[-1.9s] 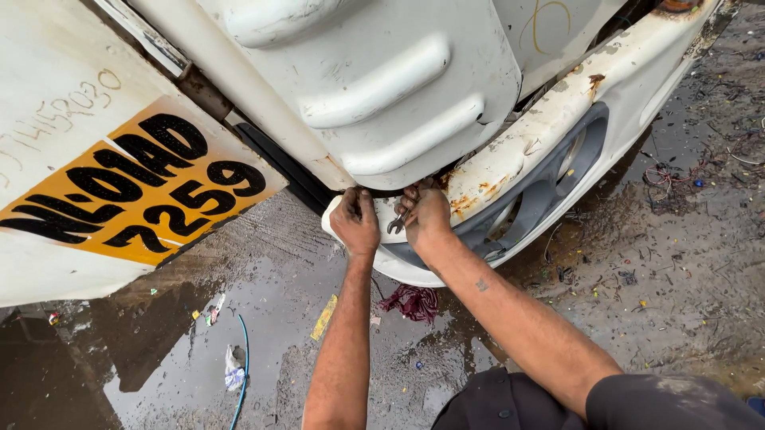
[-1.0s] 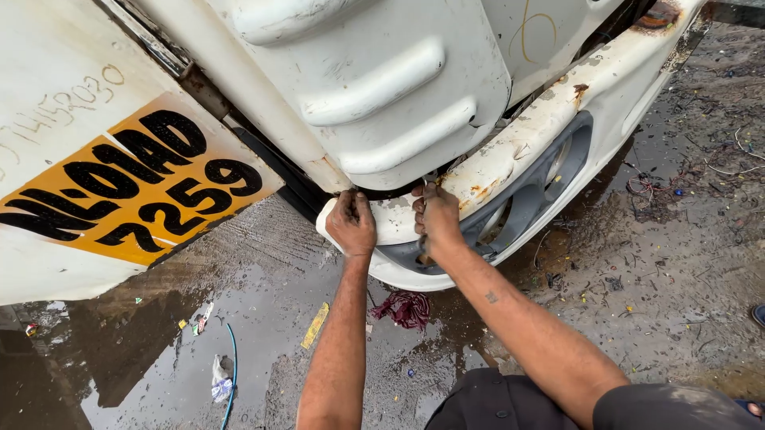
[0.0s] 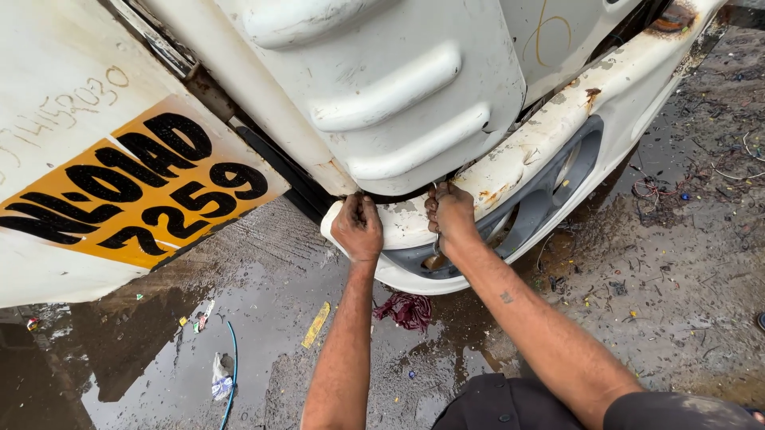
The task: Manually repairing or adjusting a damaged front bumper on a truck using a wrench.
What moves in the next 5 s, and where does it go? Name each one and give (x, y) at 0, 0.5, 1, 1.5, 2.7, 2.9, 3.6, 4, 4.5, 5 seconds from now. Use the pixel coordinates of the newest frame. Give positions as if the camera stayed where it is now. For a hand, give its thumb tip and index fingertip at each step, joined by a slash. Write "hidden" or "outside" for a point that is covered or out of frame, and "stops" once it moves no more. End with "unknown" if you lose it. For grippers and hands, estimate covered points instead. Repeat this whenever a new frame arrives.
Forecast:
silver open-ended wrench: (435, 225) (426, 224) (438, 222) (450, 219) (456, 211) (454, 209) (409, 204) (441, 224) (473, 200) (470, 196)
left hand: (365, 196)/(365, 199) (367, 199)/(366, 198) (429, 178)/(415, 171) (457, 83)/(463, 71) (454, 75)/(469, 37) (456, 78)/(470, 40) (466, 70)/(476, 37) (462, 76)/(478, 40) stops
right hand: (440, 198)/(433, 194) (430, 199)/(432, 197) (432, 187)/(425, 187) (451, 203)/(439, 206) (450, 183)/(442, 197) (449, 185)/(440, 198) (428, 178)/(429, 180) (444, 207)/(432, 213) (464, 182)/(464, 198) (459, 182)/(459, 198)

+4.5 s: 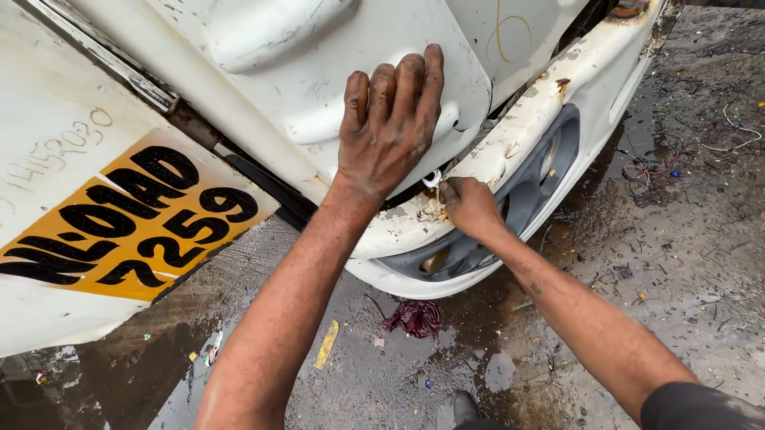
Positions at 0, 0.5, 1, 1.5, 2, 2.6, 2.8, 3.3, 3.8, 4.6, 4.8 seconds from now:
silver open-ended wrench: (454, 201) (451, 197) (449, 197) (444, 199) (448, 204) (435, 201) (433, 203) (436, 207) (431, 210) (405, 228) (423, 225)
left hand: (421, 84)/(426, 47) (420, 87)/(426, 49) (419, 86)/(425, 53) (413, 101)/(416, 71) (404, 107)/(412, 76) (438, 87)/(441, 60) (425, 107)/(423, 76) (431, 102)/(427, 71) (426, 99)/(430, 64) (427, 90)/(431, 61) (425, 91)/(432, 59)
right hand: (442, 184)/(445, 200) (438, 184)/(441, 200) (435, 185)/(433, 196) (440, 192)/(439, 203) (446, 197)/(447, 219) (438, 202)/(445, 216) (437, 205)/(441, 215) (441, 202)/(439, 220) (436, 205)/(430, 225) (408, 221)/(399, 230) (428, 223)/(417, 232)

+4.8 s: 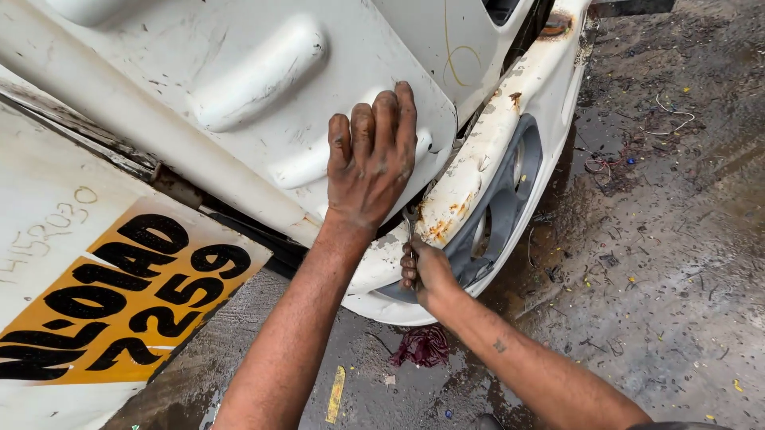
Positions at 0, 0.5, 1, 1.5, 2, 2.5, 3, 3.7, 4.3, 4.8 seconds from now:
silver open-ended wrench: (411, 245) (410, 241) (416, 247) (399, 243) (389, 242) (379, 238) (410, 241) (419, 228) (397, 241) (409, 252)
right hand: (415, 242)/(407, 253) (409, 228)/(404, 245) (419, 241)/(401, 239) (401, 231)/(392, 225) (392, 227)/(384, 230) (389, 217)/(380, 212) (406, 226)/(401, 241) (410, 208)/(408, 231) (398, 207)/(394, 211) (408, 231)/(395, 234)

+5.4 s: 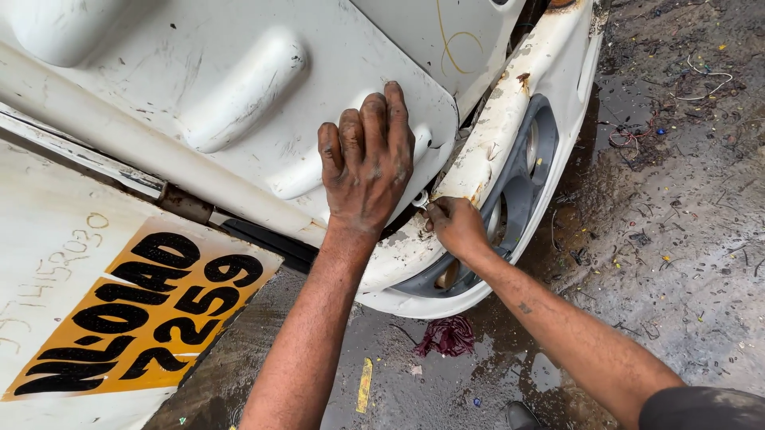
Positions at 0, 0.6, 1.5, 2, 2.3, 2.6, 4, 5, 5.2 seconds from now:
silver open-ended wrench: (438, 217) (433, 221) (397, 239) (440, 213) (441, 206) (440, 207) (404, 245) (436, 209) (436, 212)
right hand: (432, 208)/(429, 214) (424, 206)/(419, 214) (408, 211)/(408, 217) (429, 201)/(430, 217) (428, 198)/(434, 207) (426, 199)/(431, 205) (409, 218)/(408, 227) (422, 200)/(426, 207) (423, 200)/(424, 210)

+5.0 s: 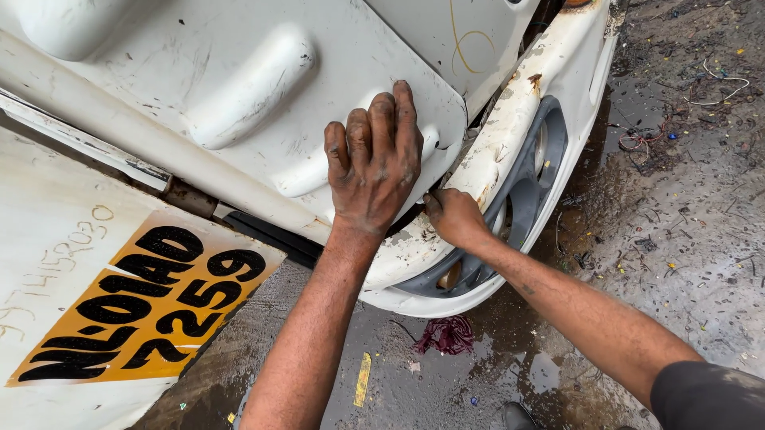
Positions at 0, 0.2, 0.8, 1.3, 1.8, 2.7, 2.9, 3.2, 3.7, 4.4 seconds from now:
silver open-ended wrench: (440, 211) (440, 215) (439, 224) (416, 255) (614, 363) outside outside outside outside outside
left hand: (397, 119)/(393, 86) (398, 119)/(393, 88) (403, 121)/(396, 90) (405, 117)/(398, 85) (427, 159)/(423, 137) (535, 349)/(529, 354) (587, 305)/(576, 309) (700, 269)/(686, 272) (735, 251)/(718, 250) (666, 378)/(678, 376)
right hand: (426, 202)/(430, 208) (427, 202)/(428, 212) (432, 208)/(426, 219) (420, 222)/(416, 230) (610, 335)/(601, 347) outside outside outside outside outside

